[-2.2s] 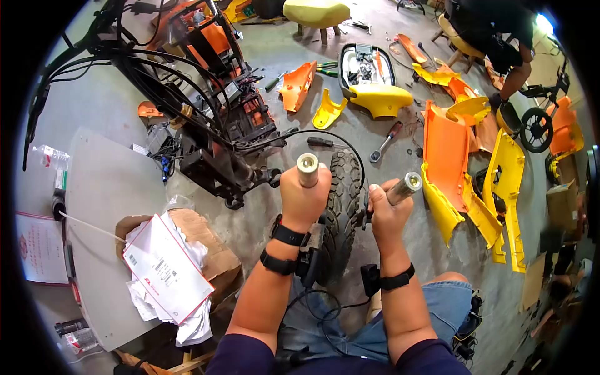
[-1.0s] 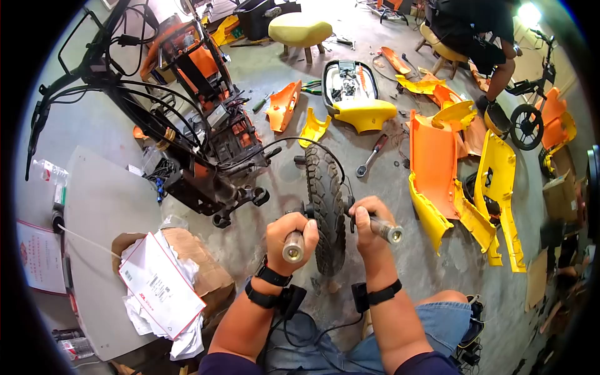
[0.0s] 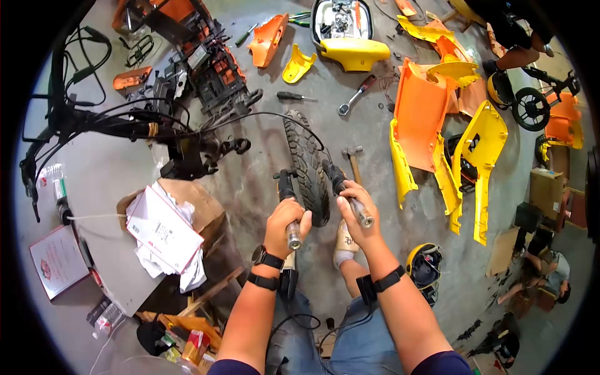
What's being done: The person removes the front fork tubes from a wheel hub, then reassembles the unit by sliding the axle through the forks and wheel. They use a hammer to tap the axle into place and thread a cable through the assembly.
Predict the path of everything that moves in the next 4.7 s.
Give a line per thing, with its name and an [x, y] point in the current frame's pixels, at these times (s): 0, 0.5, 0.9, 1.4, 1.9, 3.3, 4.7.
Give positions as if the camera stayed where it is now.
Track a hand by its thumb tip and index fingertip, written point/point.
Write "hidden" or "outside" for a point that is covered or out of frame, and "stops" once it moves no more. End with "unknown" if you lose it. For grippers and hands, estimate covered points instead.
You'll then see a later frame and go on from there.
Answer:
black wheel with front fork tubes: [307, 171] [314, 206] [306, 233] [285, 245] [276, 242] [275, 242] [269, 230]
left hand: [310, 212]/[302, 215] [279, 253]/[279, 244] [292, 264]/[292, 268] [284, 288]/[285, 292] [279, 286]/[283, 296] [276, 284]/[279, 297] [270, 275]/[273, 290]
right hand: [341, 199]/[344, 194] [341, 241]/[342, 232] [340, 272]/[333, 251] [318, 281]/[321, 285] [313, 281]/[322, 277] [305, 271]/[315, 268] [303, 261]/[311, 261]

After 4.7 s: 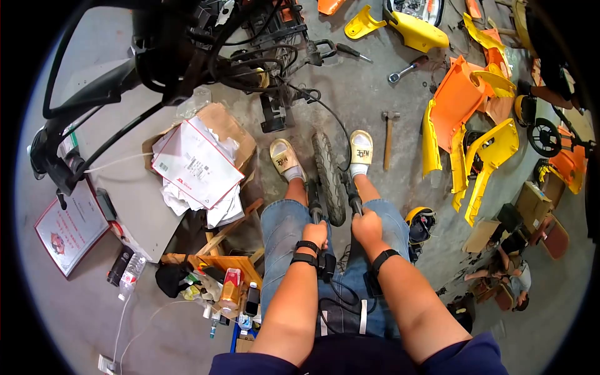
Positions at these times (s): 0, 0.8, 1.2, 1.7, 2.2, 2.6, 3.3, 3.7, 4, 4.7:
black wheel with front fork tubes: [328, 180] [329, 178] [328, 170] [329, 152] [325, 178] [325, 183] stops
left hand: [324, 219]/[325, 232] [326, 220]/[324, 231] [325, 218]/[322, 228] [320, 201]/[317, 211] [320, 220]/[320, 230] stops
right hand: [358, 212]/[362, 212] [359, 212]/[363, 208] [357, 212]/[363, 208] [353, 205]/[361, 194] [353, 217]/[359, 211] [352, 220]/[359, 216] [352, 217]/[358, 214] [352, 219]/[356, 218] stops

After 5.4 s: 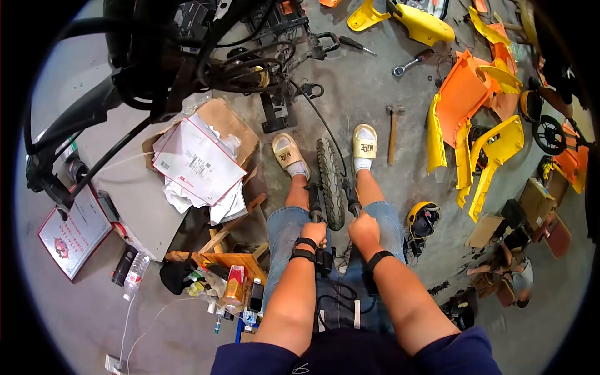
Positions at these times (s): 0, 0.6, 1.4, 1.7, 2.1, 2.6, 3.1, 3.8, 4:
black wheel with front fork tubes: [330, 185] [329, 177] [330, 170] [330, 167] [316, 169] [313, 173] [318, 183] [327, 190] [328, 192]
left hand: [323, 221]/[324, 231] [326, 221]/[326, 231] [327, 213]/[329, 223] [333, 213]/[337, 224] [308, 210]/[311, 220] [301, 207]/[305, 213] [295, 211]/[296, 212] [283, 212]/[286, 204] [277, 189]/[285, 187]
right hand: [355, 217]/[361, 216] [358, 218]/[364, 212] [359, 211]/[366, 204] [366, 210]/[372, 199] [344, 212]/[350, 201] [339, 208]/[348, 201] [333, 216]/[334, 209] [325, 229]/[323, 223] [327, 211]/[328, 203]

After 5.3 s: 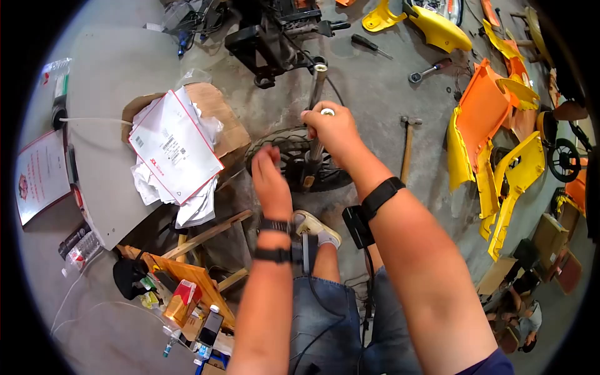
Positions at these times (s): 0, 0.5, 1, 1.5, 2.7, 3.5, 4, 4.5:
black wheel with front fork tubes: [306, 161] [308, 159] [325, 157] [330, 156] [362, 162] [364, 157] stops
left hand: [262, 151]/[274, 144] [320, 243]/[325, 235] [340, 238]/[340, 230] [338, 196]/[339, 187] [359, 94]/[353, 94] [364, 87]/[359, 92] stops
right hand: [304, 111]/[310, 120] [302, 89]/[310, 94] [320, 83]/[337, 78] [402, 103]/[409, 98] [405, 166]/[411, 168] [357, 183]/[354, 185] [358, 182]/[361, 180] [359, 182]/[362, 181]

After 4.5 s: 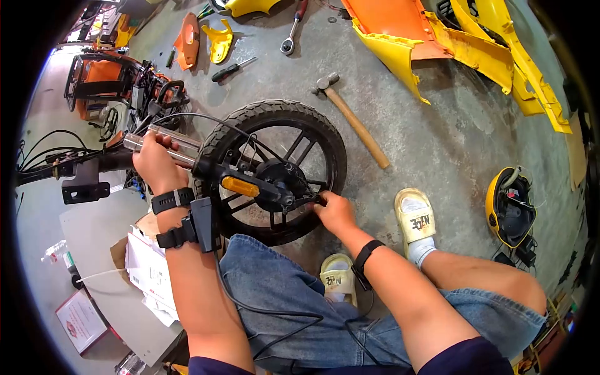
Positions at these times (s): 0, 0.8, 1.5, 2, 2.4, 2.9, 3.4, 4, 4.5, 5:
right hand: [316, 201]/[324, 195] [314, 202]/[315, 205] [315, 202]/[317, 203] [314, 204]/[317, 202] [314, 203]/[314, 197] [310, 205]/[315, 197] [315, 198]/[321, 191] [313, 207]/[317, 197] [313, 209]/[319, 201] [310, 204]/[316, 195]

